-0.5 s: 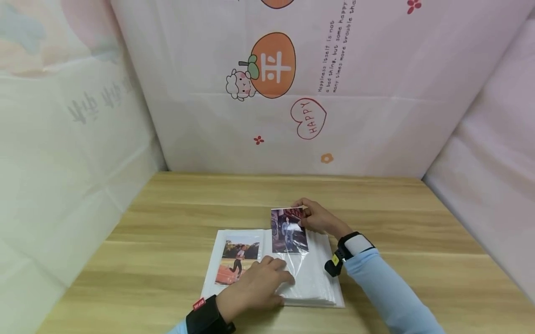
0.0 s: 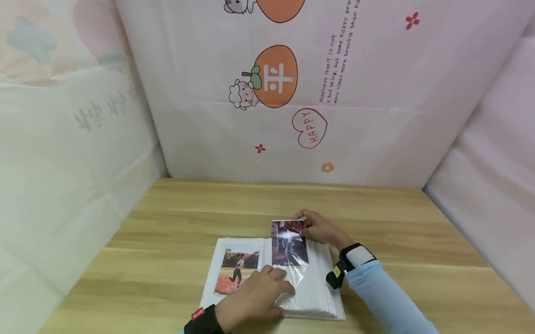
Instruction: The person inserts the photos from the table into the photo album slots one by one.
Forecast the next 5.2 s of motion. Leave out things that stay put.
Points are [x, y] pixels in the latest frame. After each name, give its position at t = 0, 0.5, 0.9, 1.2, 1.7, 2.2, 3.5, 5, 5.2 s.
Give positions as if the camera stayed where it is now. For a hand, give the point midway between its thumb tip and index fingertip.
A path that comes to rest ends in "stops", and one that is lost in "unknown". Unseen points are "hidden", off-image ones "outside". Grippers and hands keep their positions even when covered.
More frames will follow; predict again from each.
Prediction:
photo of a person in blue denim: [289, 243] [289, 245] [289, 246] [289, 247] [289, 251] [288, 257] [288, 267] stops
right hand: [303, 227] [303, 229] [302, 230] [302, 230] [301, 232] [301, 235] [301, 237] [311, 264] [311, 265]

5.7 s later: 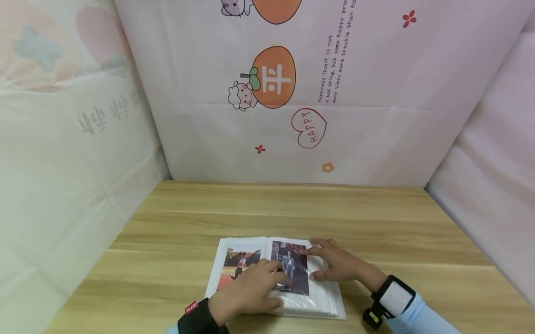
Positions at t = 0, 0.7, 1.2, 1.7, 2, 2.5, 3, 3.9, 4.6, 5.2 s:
white photo album: [271, 276] [271, 276] [271, 276] [271, 276] [271, 276] [271, 275] [272, 276] [272, 276] [277, 276] [291, 271]
left hand: [293, 295] [262, 250] [244, 240] [242, 240] [242, 242] [243, 238] [230, 236] [225, 240] [235, 245] [265, 243]

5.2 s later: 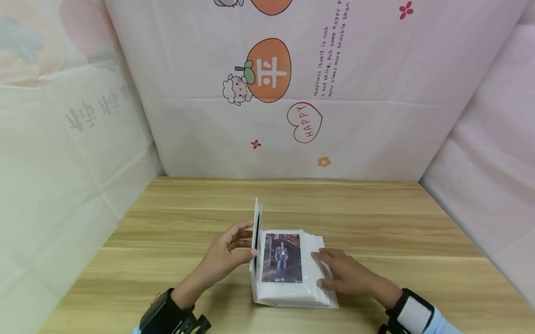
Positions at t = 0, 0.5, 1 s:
left hand: [260, 238] [283, 246] [292, 272]

